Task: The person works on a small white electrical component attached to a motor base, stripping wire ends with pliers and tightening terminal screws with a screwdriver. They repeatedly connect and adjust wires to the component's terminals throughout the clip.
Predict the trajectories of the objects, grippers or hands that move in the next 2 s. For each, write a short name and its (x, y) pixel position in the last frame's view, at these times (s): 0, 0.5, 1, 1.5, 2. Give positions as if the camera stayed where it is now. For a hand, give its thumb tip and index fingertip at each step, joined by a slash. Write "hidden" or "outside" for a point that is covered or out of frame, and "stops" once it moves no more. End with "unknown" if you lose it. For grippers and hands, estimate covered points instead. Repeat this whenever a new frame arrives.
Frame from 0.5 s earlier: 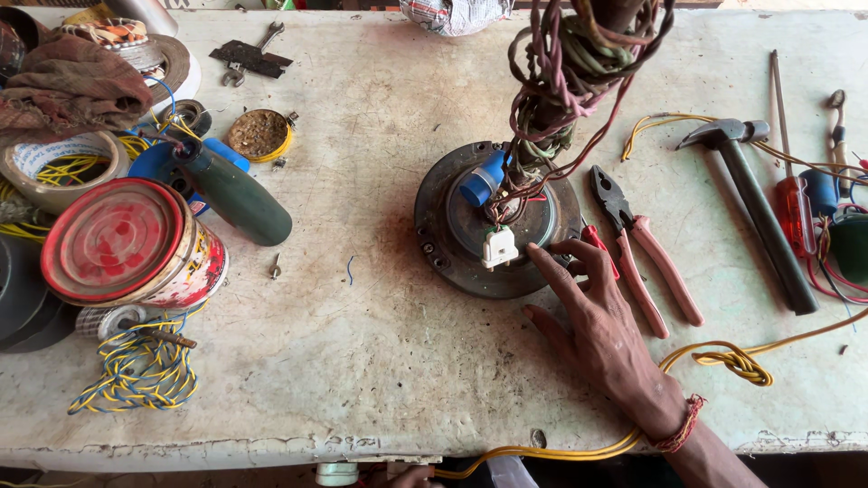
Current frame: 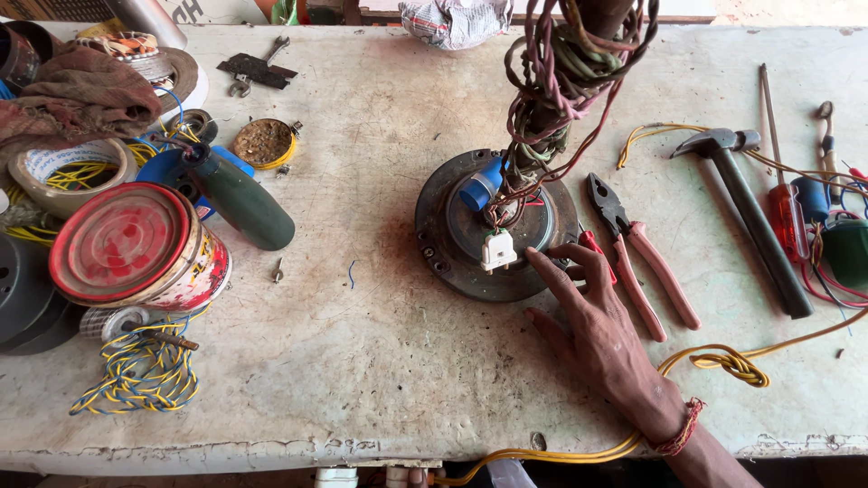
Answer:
white plug with yellow cord: (407, 476) (356, 458) (531, 299) (721, 94) (767, 117)
left hand: (426, 429)/(417, 417) (381, 377)/(376, 354) (562, 332)/(525, 292) (540, 345)/(531, 329) (448, 267)/(437, 241)
right hand: (530, 318)/(533, 251) (545, 319)/(544, 274) (646, 381)/(595, 357) (807, 158)/(796, 127) (629, 212)/(622, 181)

